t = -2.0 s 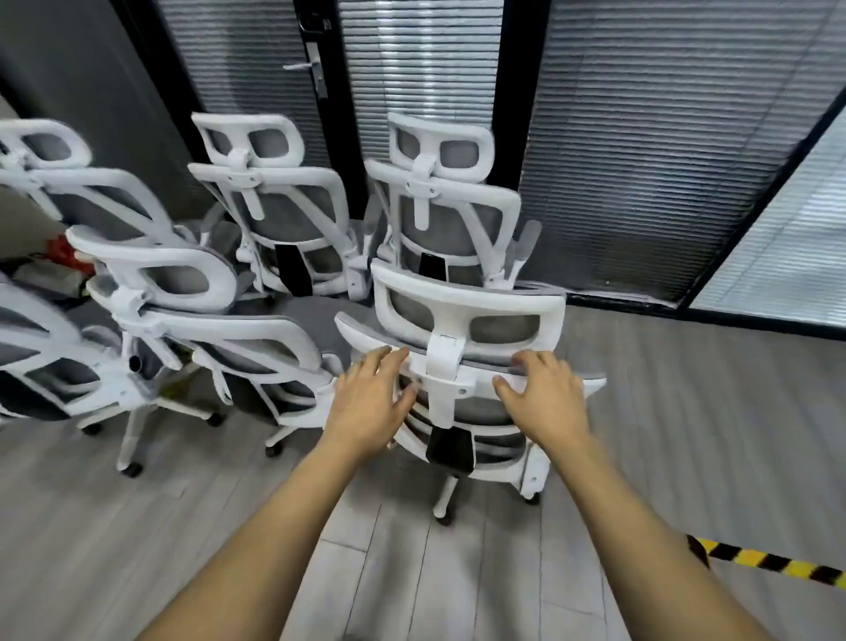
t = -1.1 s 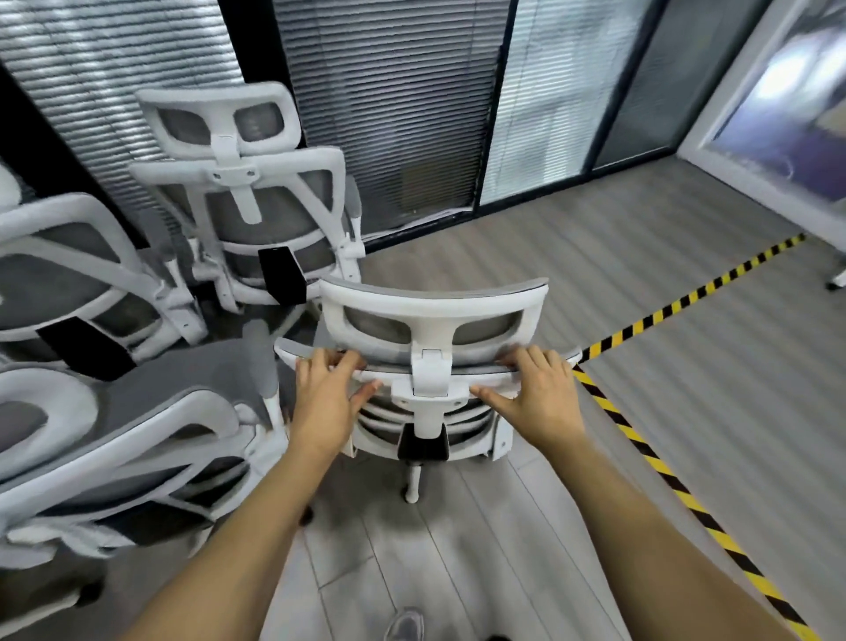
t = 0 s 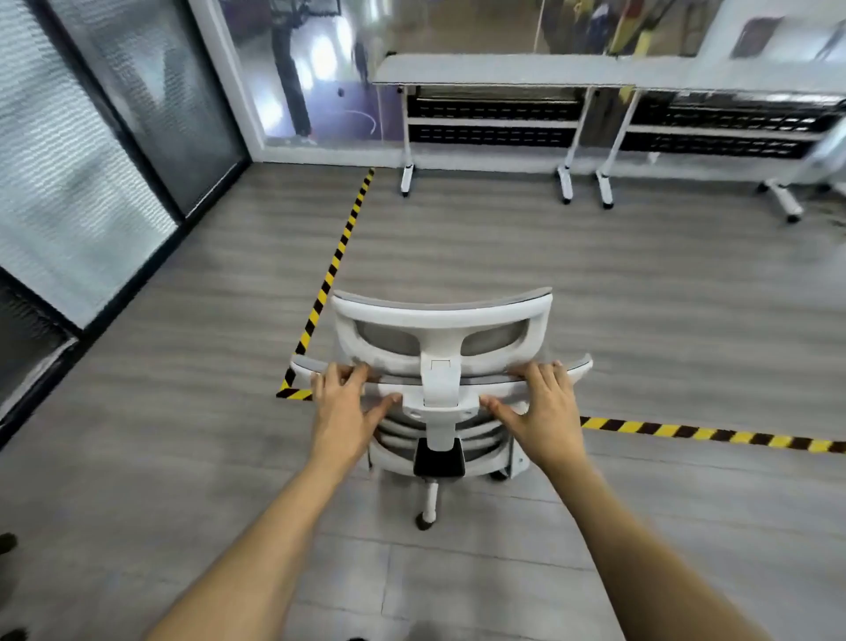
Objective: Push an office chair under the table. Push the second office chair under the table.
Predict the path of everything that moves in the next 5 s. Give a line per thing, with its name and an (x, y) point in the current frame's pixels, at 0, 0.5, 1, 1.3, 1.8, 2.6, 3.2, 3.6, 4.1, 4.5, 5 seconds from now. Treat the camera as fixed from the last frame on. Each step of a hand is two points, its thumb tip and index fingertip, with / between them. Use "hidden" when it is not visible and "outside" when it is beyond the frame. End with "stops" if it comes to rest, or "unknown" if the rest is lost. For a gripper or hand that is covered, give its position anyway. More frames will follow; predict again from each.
white mesh office chair: (440, 416) (602, 335) (751, 278) (832, 251) outside outside outside outside outside outside hidden
left hand: (399, 391)/(377, 380) (599, 282)/(582, 270) (767, 217)/(748, 206) outside/(840, 181) outside outside outside outside outside outside outside
right hand: (487, 397)/(514, 380) (678, 305)/(702, 301) (843, 246)/outside outside outside outside outside outside outside outside outside

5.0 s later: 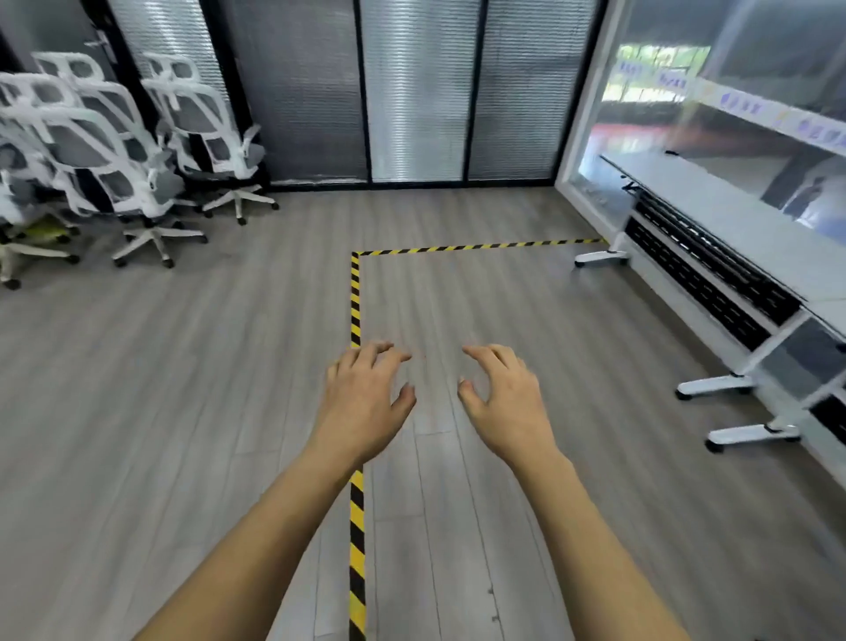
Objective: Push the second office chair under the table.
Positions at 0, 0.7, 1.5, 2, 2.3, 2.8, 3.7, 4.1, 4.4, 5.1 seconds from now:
white mesh office chair: (106, 169) (106, 169) (106, 169) (106, 169) (106, 169) (106, 169) (89, 167) (78, 176) (82, 180) (107, 193)
left hand: (411, 380)/(408, 350) (149, 257)/(146, 246) (18, 156)/(16, 151) (9, 109)/(8, 106) outside outside (13, 110)/(15, 108) outside/(8, 117) (12, 119)/(22, 122) (64, 134)/(72, 135)
right hand: (463, 380)/(465, 348) (188, 248)/(186, 233) (60, 153)/(56, 144) (42, 109)/(39, 102) (22, 91)/(17, 84) (17, 82)/(18, 77) (39, 106)/(57, 108) (17, 115)/(33, 115) (15, 122)/(29, 123) (46, 143)/(52, 150)

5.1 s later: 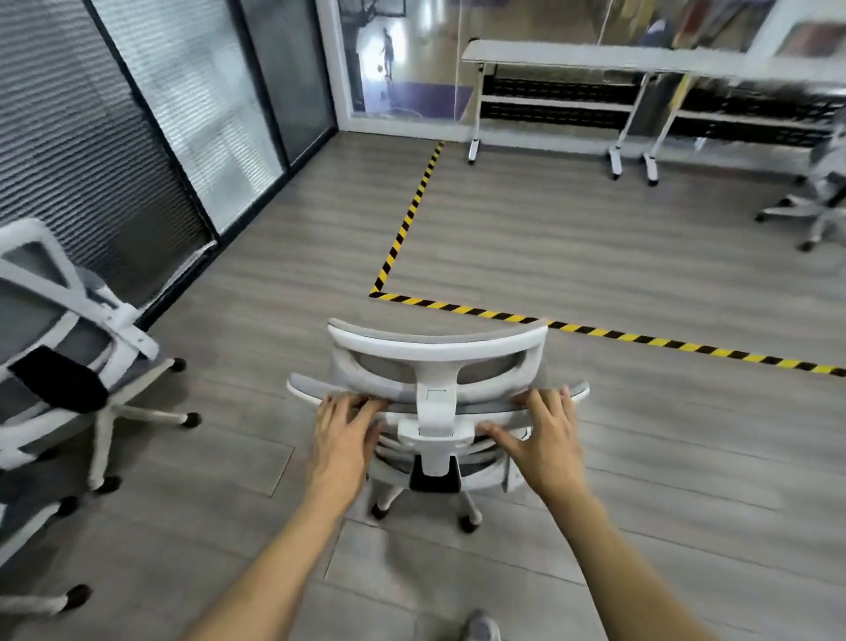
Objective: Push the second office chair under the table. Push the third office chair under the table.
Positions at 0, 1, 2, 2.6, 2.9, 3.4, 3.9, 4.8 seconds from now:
white mesh office chair: (436, 439) (652, 243) (762, 125) (785, 82) (801, 66) (807, 56) (824, 33) hidden
left hand: (383, 417)/(389, 399) (648, 191)/(647, 184) (757, 97)/(754, 93) (778, 61)/(774, 59) (790, 51)/(785, 49) (787, 51)/(789, 44) (795, 28)/(793, 25) (723, 41)/(709, 36)
right hand: (489, 420)/(521, 406) (719, 213)/(732, 212) (812, 102)/(820, 101) (822, 66)/(830, 65) (832, 56)/(838, 55) (834, 49)/(837, 49) (821, 20)/(818, 18) (715, 38)/(704, 29)

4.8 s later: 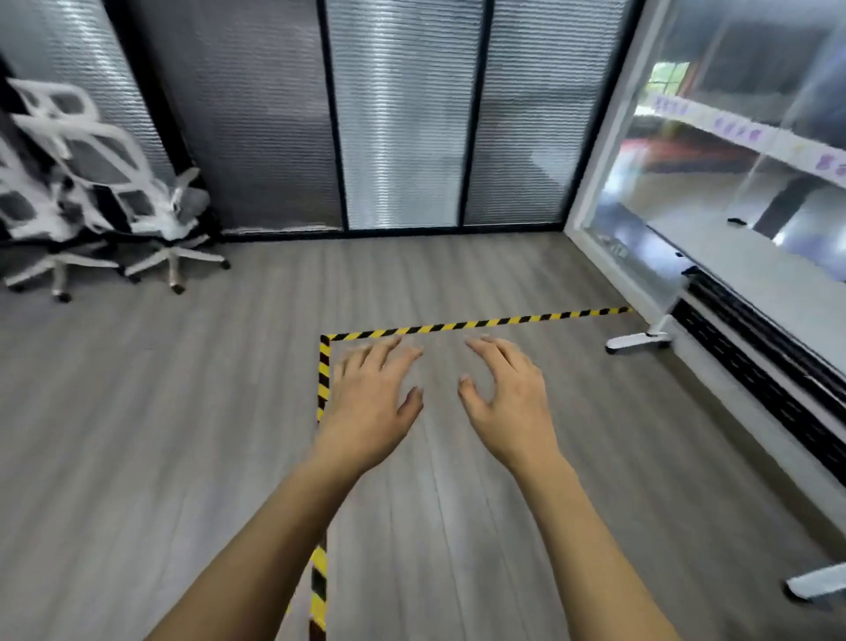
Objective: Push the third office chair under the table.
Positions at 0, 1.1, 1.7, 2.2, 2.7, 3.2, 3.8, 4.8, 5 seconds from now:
left hand: (404, 384)/(403, 350) outside outside outside outside outside outside outside outside
right hand: (451, 378)/(454, 341) outside outside outside outside outside outside outside outside

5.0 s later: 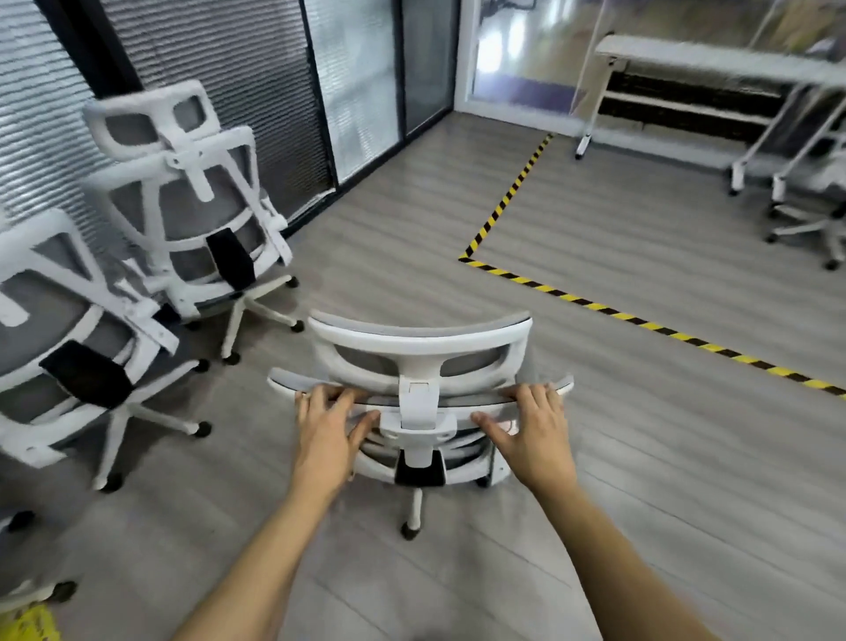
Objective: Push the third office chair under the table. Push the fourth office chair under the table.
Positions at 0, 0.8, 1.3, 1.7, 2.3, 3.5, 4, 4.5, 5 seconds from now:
white mesh office chair: (420, 436) (585, 275) (652, 213) (683, 176) (707, 134) (707, 103) (704, 101) (704, 101) hidden
left hand: (379, 403)/(372, 391) (600, 186)/(596, 183) (676, 130)/(673, 126) (707, 97)/(704, 94) (736, 59)/(729, 57) (741, 40)/(737, 35) (766, 18)/(759, 16) (746, 8)/(738, 4) (718, 31)/(710, 28)
right hand: (483, 408)/(510, 396) (668, 198)/(682, 206) (733, 137)/(746, 143) (756, 105)/(767, 107) (779, 61)/(785, 64) (779, 43)/(782, 34) (779, 18)/(774, 13) (742, 7)/(735, 0) (707, 30)/(697, 23)

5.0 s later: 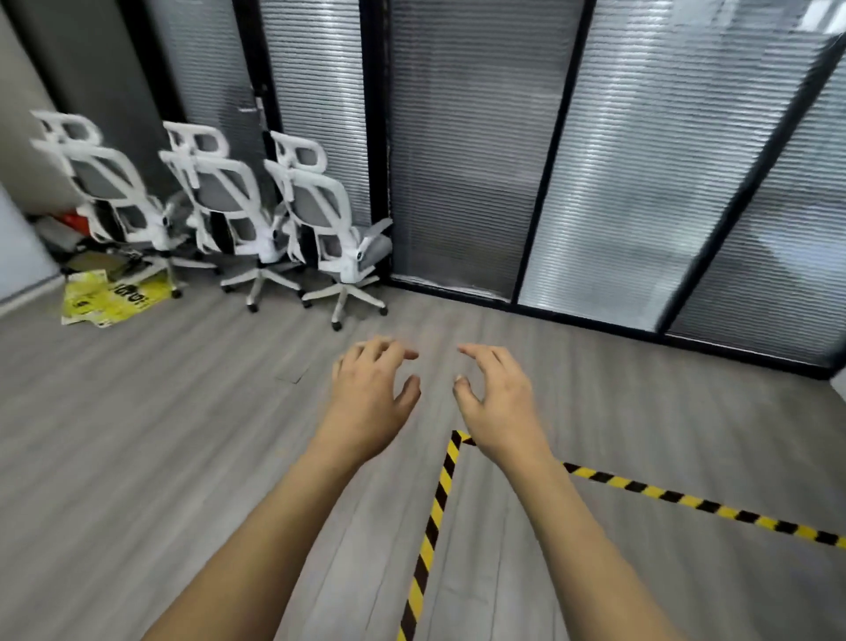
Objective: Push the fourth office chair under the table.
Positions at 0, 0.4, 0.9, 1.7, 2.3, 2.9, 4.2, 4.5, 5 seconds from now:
white mesh office chair: (324, 222) (324, 222) (324, 222) (324, 222) (317, 229) (305, 251) (256, 424) (226, 533) outside
left hand: (409, 368)/(408, 347) (303, 282)/(304, 271) (252, 210)/(253, 205) (263, 155)/(266, 152) (274, 161)/(278, 163) (262, 172)/(268, 174) (231, 303)/(246, 310) (209, 392)/(224, 406) outside
right hand: (453, 368)/(452, 340) (336, 277)/(336, 261) (283, 203)/(282, 194) (290, 154)/(292, 149) (300, 170)/(311, 173) (269, 184)/(278, 189) (158, 334)/(144, 360) (104, 425)/(76, 462) outside

